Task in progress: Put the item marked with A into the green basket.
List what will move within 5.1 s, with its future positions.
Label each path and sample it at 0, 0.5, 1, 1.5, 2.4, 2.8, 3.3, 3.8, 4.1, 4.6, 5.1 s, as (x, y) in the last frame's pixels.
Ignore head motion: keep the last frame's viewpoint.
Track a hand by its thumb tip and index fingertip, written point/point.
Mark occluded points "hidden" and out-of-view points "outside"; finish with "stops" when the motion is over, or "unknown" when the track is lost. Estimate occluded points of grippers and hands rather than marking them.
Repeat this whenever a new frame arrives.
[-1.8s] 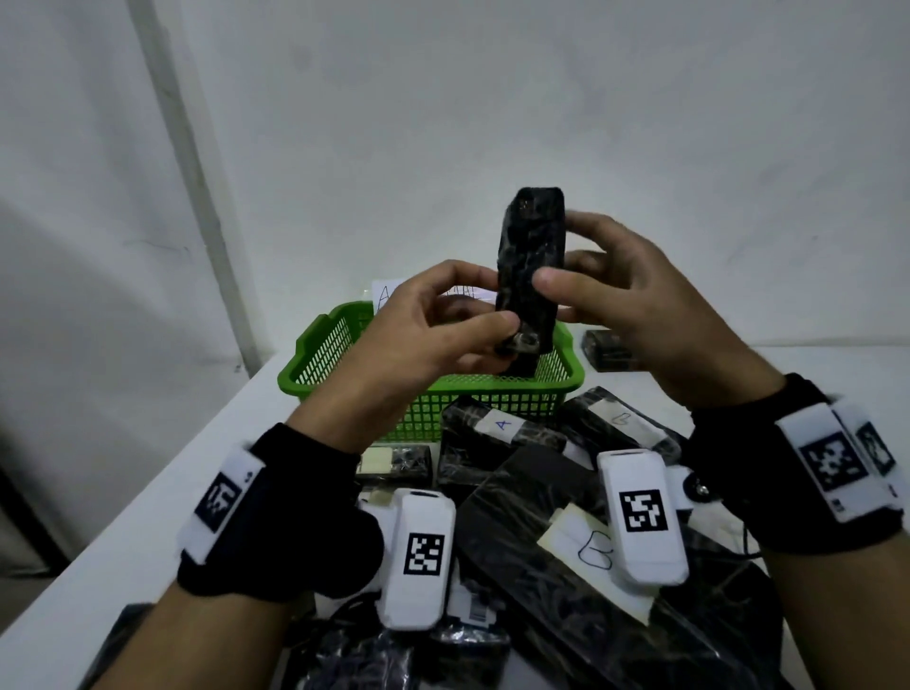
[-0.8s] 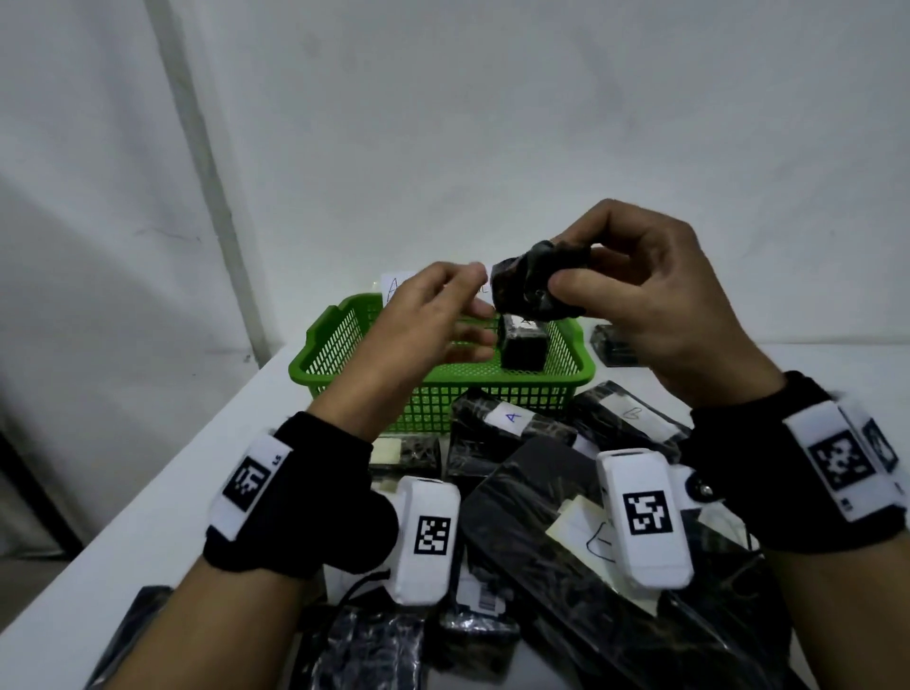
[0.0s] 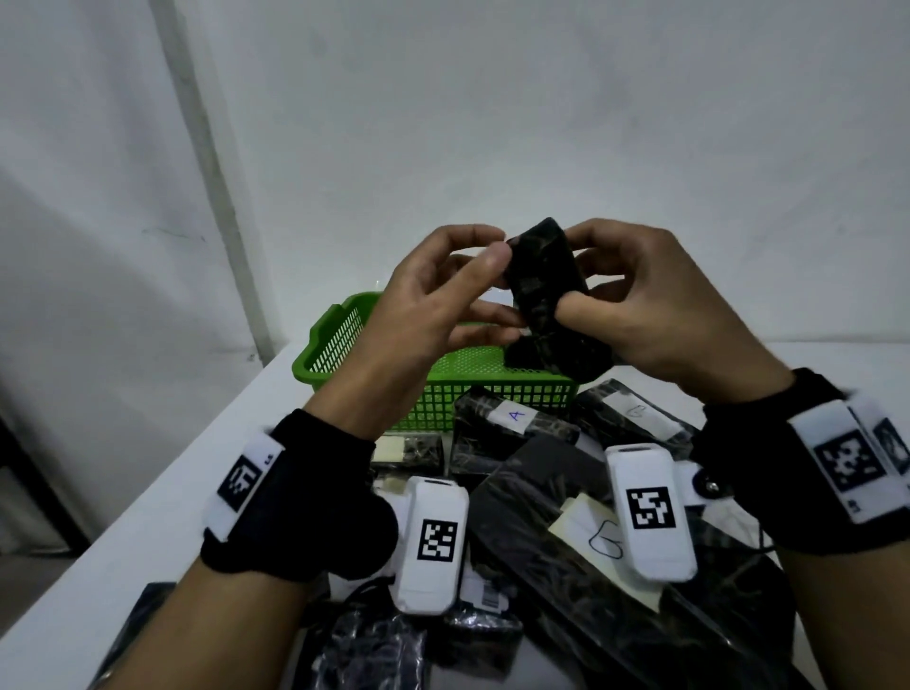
small black wrapped box with blue A label: (555, 296) (548, 288) (500, 272) (524, 295) (424, 222) (423, 309) (462, 339) (470, 339) stops
large flat black wrapped package with red A label: (367, 653) (367, 653) (367, 653) (367, 653) (367, 653) (367, 653) (367, 653) (367, 653) (367, 653) (326, 664) (292, 485)
left hand: (504, 250)/(511, 247) (529, 309)/(533, 265) (442, 292)/(457, 246) (453, 303)/(476, 260) (379, 210)/(396, 209) (377, 214)/(387, 221) (400, 240)/(420, 248) (381, 238)/(401, 256) (368, 281)/(390, 305) (326, 632)/(328, 578) (237, 501)/(235, 455)
right hand: (546, 299)/(531, 256) (555, 283)/(545, 259) (528, 312)/(525, 238) (542, 300)/(550, 289) (437, 246)/(432, 205) (441, 316)/(438, 300) (473, 335)/(475, 327) (455, 285)/(453, 271) (413, 297)/(419, 286) (368, 463)/(390, 461) (255, 369)/(326, 442)

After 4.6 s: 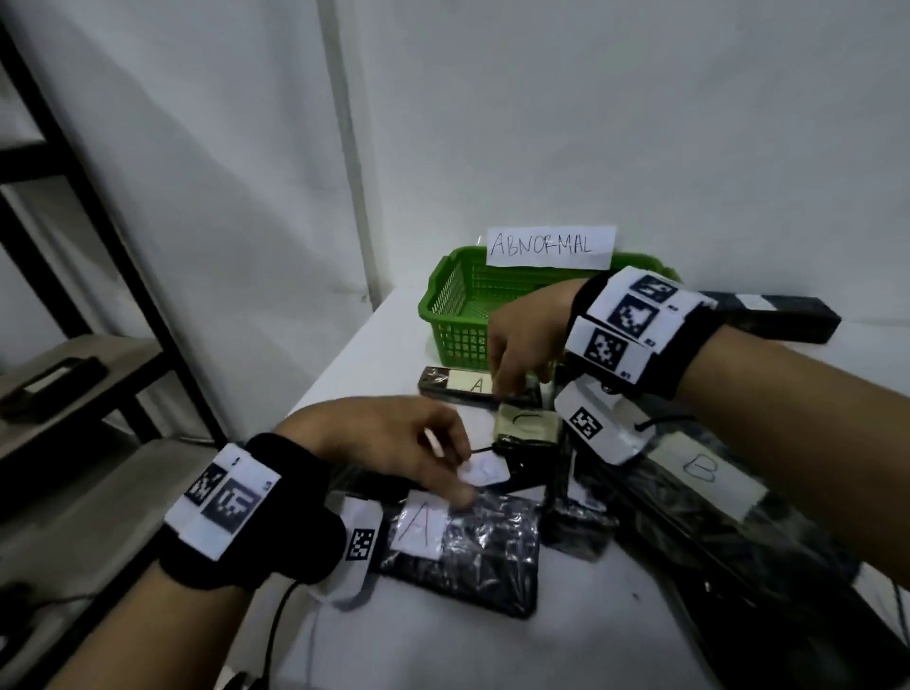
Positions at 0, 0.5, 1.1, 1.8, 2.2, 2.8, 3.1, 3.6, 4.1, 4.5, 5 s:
large flat black wrapped package with red A label: (438, 541) (419, 403) (578, 200) (639, 241) (637, 240) (632, 232) (630, 254) (643, 234) (631, 214) (630, 238) (633, 239)
left hand: (473, 500)/(466, 468) (415, 400)/(409, 367) (528, 180)/(497, 168) (608, 263)/(576, 206) (611, 258)/(569, 207) (592, 219)/(571, 198) (597, 235)/(567, 196) (592, 216)/(571, 207) (569, 215)/(550, 181) (589, 237)/(564, 211) (578, 219)/(568, 204)
right hand: (491, 390)/(506, 392) (432, 304)/(465, 368) (663, 177)/(650, 159) (714, 256)/(709, 216) (695, 250)/(716, 213) (701, 234)/(713, 202) (729, 197)/(709, 219) (709, 228)/(738, 213) (724, 199)/(758, 157) (693, 245)/(720, 214) (735, 194)/(722, 219)

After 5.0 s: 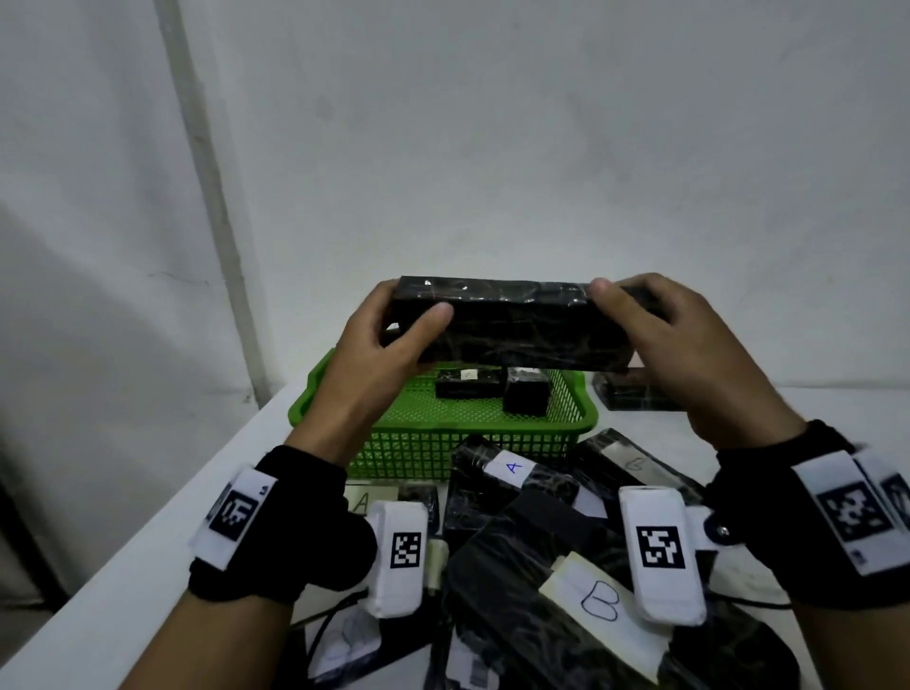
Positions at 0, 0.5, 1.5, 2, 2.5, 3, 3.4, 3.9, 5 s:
large flat black wrapped package with red A label: (518, 323) (500, 338) (529, 315) (527, 310) (572, 295) (526, 252) (523, 282) (521, 290) (544, 282)
left hand: (442, 307)/(433, 291) (438, 324)/(418, 313) (457, 333)/(432, 287) (504, 316)/(508, 253) (503, 291)/(544, 260) (541, 360)/(529, 296) (528, 323)/(509, 267) (506, 353)/(509, 270) (542, 378)/(519, 289)
right hand: (588, 278)/(587, 301) (550, 338)/(554, 325) (580, 317)/(618, 261) (562, 341)/(569, 225) (577, 344)/(562, 263) (542, 302)/(561, 222) (536, 367)/(556, 262) (546, 290)/(524, 246) (545, 293)/(554, 233)

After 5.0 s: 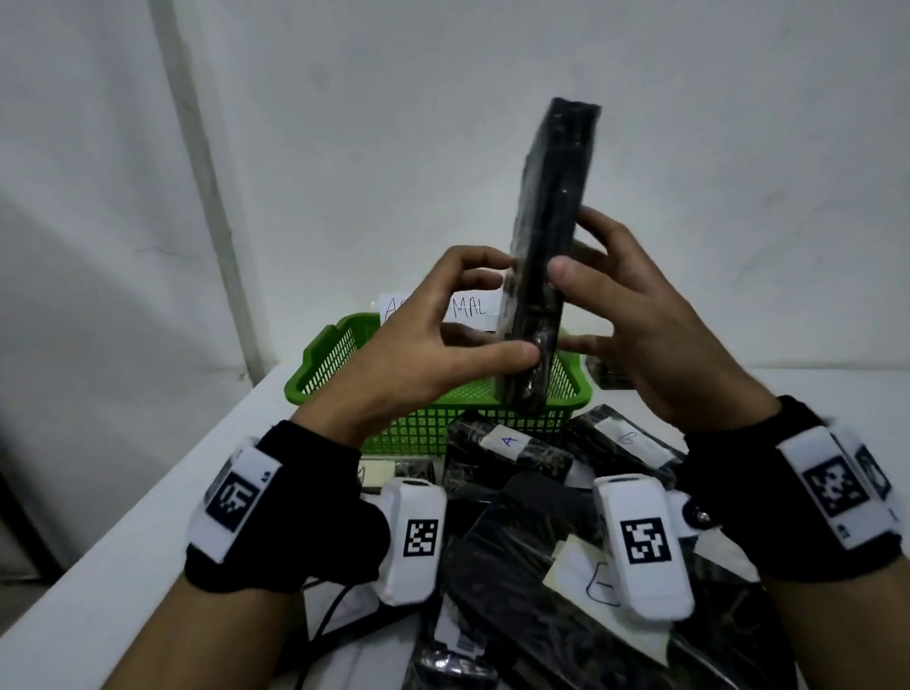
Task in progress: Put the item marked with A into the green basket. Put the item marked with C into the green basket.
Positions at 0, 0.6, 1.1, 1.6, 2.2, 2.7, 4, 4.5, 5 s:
large flat black wrapped package with red A label: (543, 256) (552, 257) (556, 274) (506, 275) (535, 290) (426, 274) (386, 367) stops
small black wrapped block with cream C label: (422, 532) (422, 532) (422, 532) (422, 532) (422, 532) (422, 532) (422, 532) (411, 522) (413, 362)
left hand: (540, 351)/(518, 263) (494, 362)/(496, 278) (498, 339)/(505, 276) (469, 306)/(474, 221) (442, 275)/(438, 256) (363, 251)/(367, 243) (352, 297)/(357, 301) (416, 552)/(415, 494) (438, 394)/(389, 361)
right hand: (545, 266)/(554, 207) (637, 221)/(534, 231) (572, 275)/(559, 243) (530, 303)/(554, 180) (574, 291)/(615, 244) (436, 324)/(426, 232) (390, 311)/(403, 295) (409, 496)/(427, 468) (431, 338)/(426, 345)

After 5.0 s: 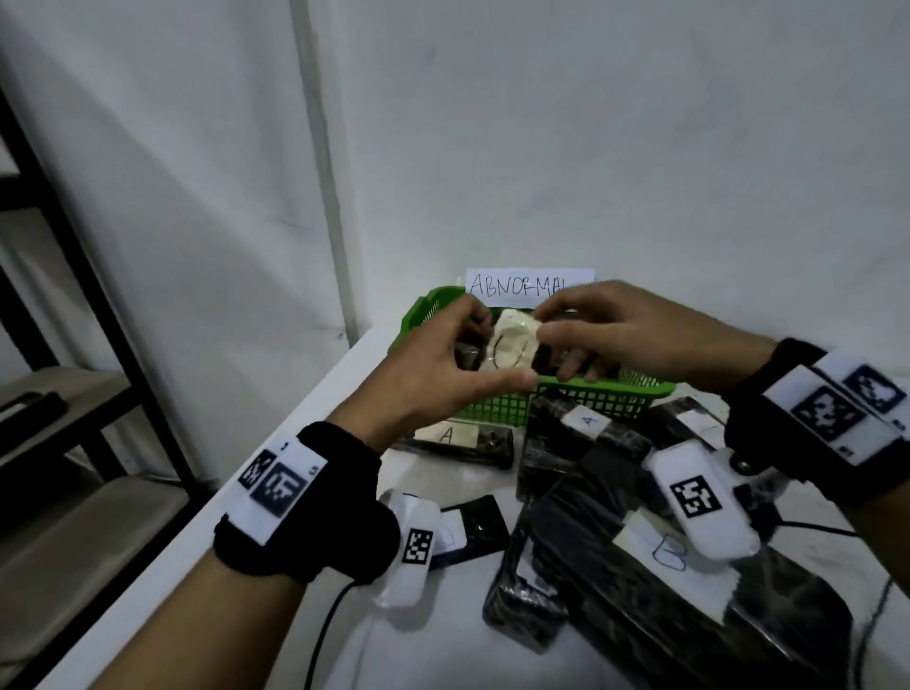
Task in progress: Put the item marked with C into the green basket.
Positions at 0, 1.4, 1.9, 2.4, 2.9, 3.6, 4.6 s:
small black wrapped block with cream C label: (512, 343) (646, 323) (643, 294) (679, 301) (628, 304) (636, 300) (642, 304)
left hand: (540, 375)/(495, 342) (633, 330)/(622, 308) (622, 307)/(621, 281) (632, 319)/(641, 281) (615, 305)/(601, 288) (625, 315)/(610, 289) (623, 297)/(622, 273)
right hand: (535, 325)/(527, 329) (658, 327)/(649, 316) (669, 301)/(677, 284) (682, 302)/(659, 286) (654, 300)/(646, 284) (664, 310)/(668, 278) (654, 319)/(647, 290)

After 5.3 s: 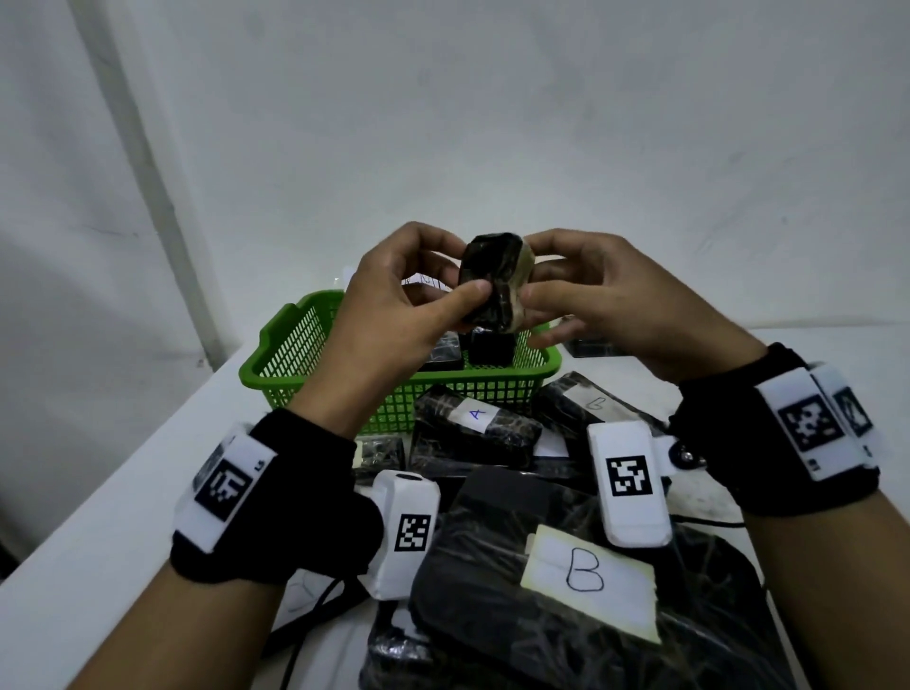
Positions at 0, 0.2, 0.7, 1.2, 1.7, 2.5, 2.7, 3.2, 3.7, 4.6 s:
small black wrapped block with cream C label: (496, 282) (523, 278) (516, 267) (508, 272) (504, 265) (512, 273) (514, 276) (496, 264) (416, 183) (367, 326)
left hand: (483, 282)/(469, 255) (478, 269)/(496, 256) (489, 282)/(489, 250) (506, 294)/(491, 252) (484, 254)/(478, 253) (503, 318)/(492, 247) (488, 317)/(493, 248) (452, 261)/(465, 244) (375, 191)/(388, 185) (334, 288)/(341, 293)
right hand: (518, 294)/(499, 264) (519, 284)/(508, 256) (517, 279)/(519, 231) (513, 249)/(501, 233) (504, 291)/(516, 222) (536, 216)/(509, 238) (514, 263)/(495, 271) (508, 308)/(491, 207) (402, 181)/(413, 175) (375, 337)/(385, 329)

